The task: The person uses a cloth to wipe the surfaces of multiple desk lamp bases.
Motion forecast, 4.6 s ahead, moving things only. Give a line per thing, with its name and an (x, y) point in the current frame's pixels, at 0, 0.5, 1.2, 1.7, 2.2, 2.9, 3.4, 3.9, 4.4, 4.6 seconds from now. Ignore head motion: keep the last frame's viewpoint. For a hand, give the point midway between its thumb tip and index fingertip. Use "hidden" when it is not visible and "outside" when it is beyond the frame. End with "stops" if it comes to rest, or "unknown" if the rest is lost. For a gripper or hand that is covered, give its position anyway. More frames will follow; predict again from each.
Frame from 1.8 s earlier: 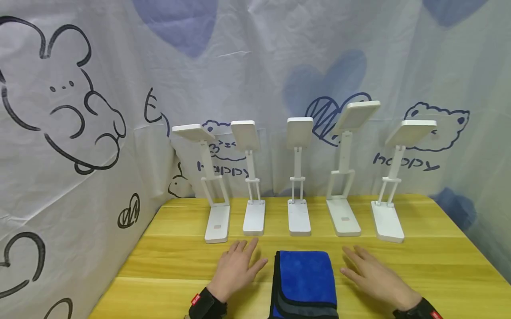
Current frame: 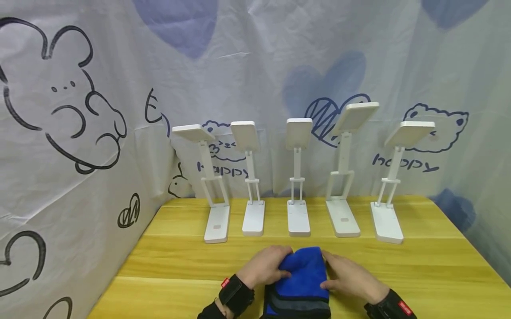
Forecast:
blue and gray cloth: (300, 284) (298, 287) (297, 284) (274, 278) (247, 271) (205, 264) (180, 266) stops
left hand: (290, 262) (288, 268) (290, 273) (267, 260) (240, 254) (198, 249) (174, 250) stops
right hand: (314, 261) (309, 268) (308, 266) (296, 265) (279, 261) (249, 256) (223, 249) (211, 243) stops

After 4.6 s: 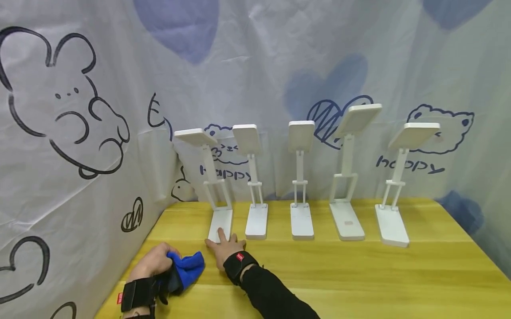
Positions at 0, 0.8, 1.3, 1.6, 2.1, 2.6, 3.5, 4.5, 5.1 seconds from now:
blue and gray cloth: (182, 271) (182, 271) (183, 271) (185, 267) (189, 257) (194, 255) (193, 254) (193, 254) (200, 254)
white folding desk lamp: (214, 183) (214, 182) (213, 186) (212, 187) (213, 188) (212, 191) (219, 208) (245, 219) (267, 217)
left hand: (177, 258) (177, 258) (177, 257) (179, 255) (187, 250) (194, 246) (192, 246) (192, 246) (200, 246)
right hand: (213, 246) (214, 247) (220, 253) (220, 252) (221, 248) (224, 252) (238, 272) (257, 292) (262, 291)

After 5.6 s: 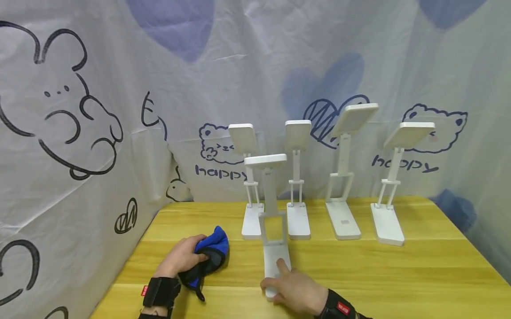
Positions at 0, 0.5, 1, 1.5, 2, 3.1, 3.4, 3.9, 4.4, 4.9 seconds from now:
blue and gray cloth: (210, 253) (221, 258) (234, 253) (255, 262) (268, 256) (277, 273) (268, 280) (264, 259) (273, 255) (281, 266)
left hand: (210, 243) (221, 244) (234, 237) (253, 242) (266, 240) (276, 258) (266, 265) (260, 246) (270, 244) (278, 254)
right hand: (264, 288) (269, 264) (280, 214) stops

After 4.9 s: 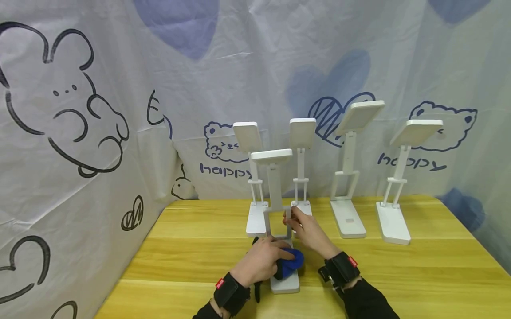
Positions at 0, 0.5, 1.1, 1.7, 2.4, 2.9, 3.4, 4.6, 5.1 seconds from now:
blue and gray cloth: (286, 264) (281, 277) (264, 263) (274, 251) (286, 269) (273, 278) (267, 257) (286, 266) (273, 274)
left hand: (282, 252) (280, 265) (262, 256) (272, 243) (281, 258) (270, 268) (264, 248) (283, 255) (269, 263)

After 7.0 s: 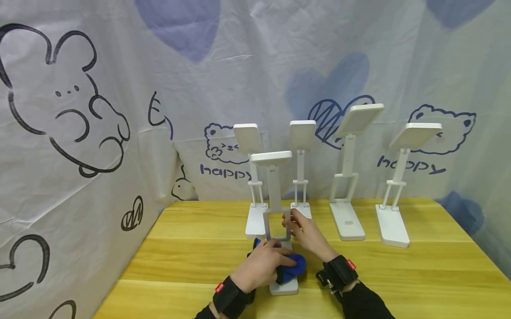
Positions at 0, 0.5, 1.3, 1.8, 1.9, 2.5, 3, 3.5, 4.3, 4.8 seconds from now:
blue and gray cloth: (287, 269) (274, 281) (269, 257) (276, 252) (278, 253) (282, 273) (275, 276) (259, 274) (242, 263) (225, 258)
left hand: (283, 260) (270, 269) (265, 248) (272, 246) (275, 247) (279, 262) (272, 266) (255, 262) (238, 252) (222, 248)
right hand: (281, 217) (282, 217) (282, 217) (282, 218) (282, 218) (282, 218) (282, 218) (282, 217) (286, 239) (266, 272)

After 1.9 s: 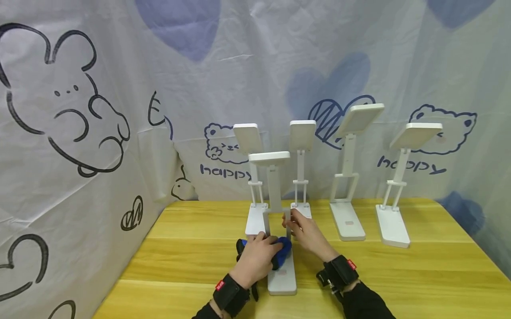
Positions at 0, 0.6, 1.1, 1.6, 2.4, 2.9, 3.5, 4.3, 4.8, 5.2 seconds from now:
blue and gray cloth: (278, 253) (282, 273) (275, 277) (259, 274) (242, 263) (225, 259) (204, 252) (193, 252) stops
white folding desk lamp: (275, 211) (276, 211) (276, 211) (276, 211) (276, 211) (276, 211) (270, 213) (245, 220) (233, 214) (226, 207)
left hand: (275, 247) (279, 262) (272, 266) (255, 262) (238, 252) (222, 248) (203, 243) (192, 244) stops
right hand: (282, 218) (282, 218) (282, 218) (282, 217) (286, 239) (266, 272) (271, 287) (257, 291) (248, 281) (236, 272)

